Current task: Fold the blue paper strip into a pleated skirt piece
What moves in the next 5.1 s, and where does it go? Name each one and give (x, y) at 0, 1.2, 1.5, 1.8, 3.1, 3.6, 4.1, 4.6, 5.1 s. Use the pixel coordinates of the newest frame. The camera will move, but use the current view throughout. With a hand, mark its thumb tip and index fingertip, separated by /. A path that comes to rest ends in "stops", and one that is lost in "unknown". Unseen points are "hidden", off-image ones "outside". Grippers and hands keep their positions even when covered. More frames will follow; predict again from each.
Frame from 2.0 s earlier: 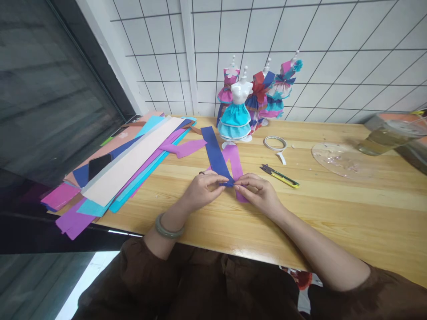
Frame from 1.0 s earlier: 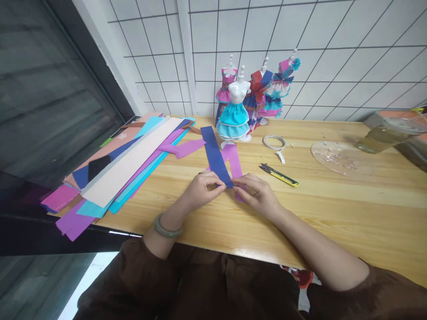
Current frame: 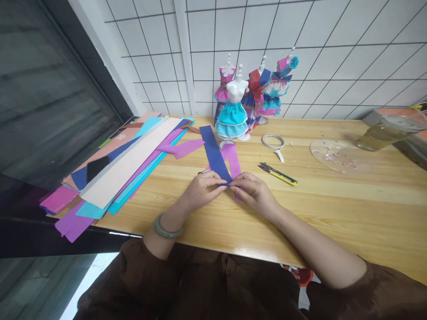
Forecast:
left hand: (225, 188)/(230, 184) (222, 182)/(225, 179) (221, 182)/(224, 179) (224, 187)/(224, 179) (222, 184)/(222, 180) (225, 187)/(225, 172) (224, 186)/(227, 183) (223, 186)/(226, 186) (222, 186)/(223, 180)

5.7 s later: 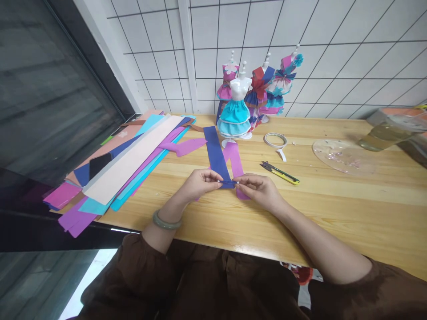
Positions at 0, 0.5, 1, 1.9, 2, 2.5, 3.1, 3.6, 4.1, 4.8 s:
left hand: (224, 185)/(223, 181) (223, 184)/(223, 180) (222, 183)/(222, 178) (220, 182)/(224, 179) (221, 180)/(224, 180) (227, 183)/(219, 190) (224, 180)/(223, 178) stops

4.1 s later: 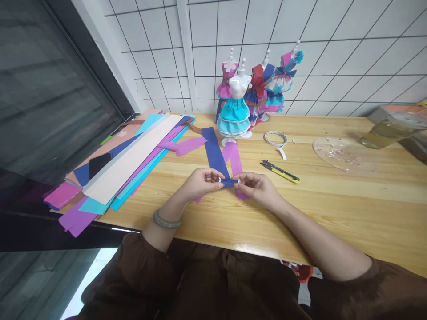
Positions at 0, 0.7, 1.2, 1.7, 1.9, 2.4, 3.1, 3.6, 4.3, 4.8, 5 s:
left hand: (225, 186)/(224, 179) (225, 183)/(224, 180) (225, 183)/(222, 168) (226, 184)/(226, 177) (226, 184)/(224, 179) (224, 183)/(223, 182) (224, 184)/(223, 183) (224, 184)/(225, 179) stops

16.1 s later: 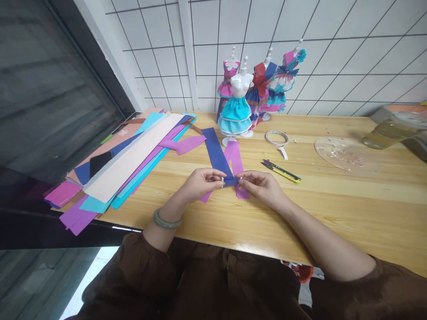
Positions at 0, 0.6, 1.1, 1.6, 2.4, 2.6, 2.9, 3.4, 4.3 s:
right hand: (240, 183)/(236, 179) (240, 183)/(236, 179) (241, 183)/(236, 180) (239, 182)/(236, 180) (239, 183)/(232, 179) (239, 183)/(232, 178) (237, 184)/(230, 180) (233, 190)/(229, 178) (237, 185)/(232, 179)

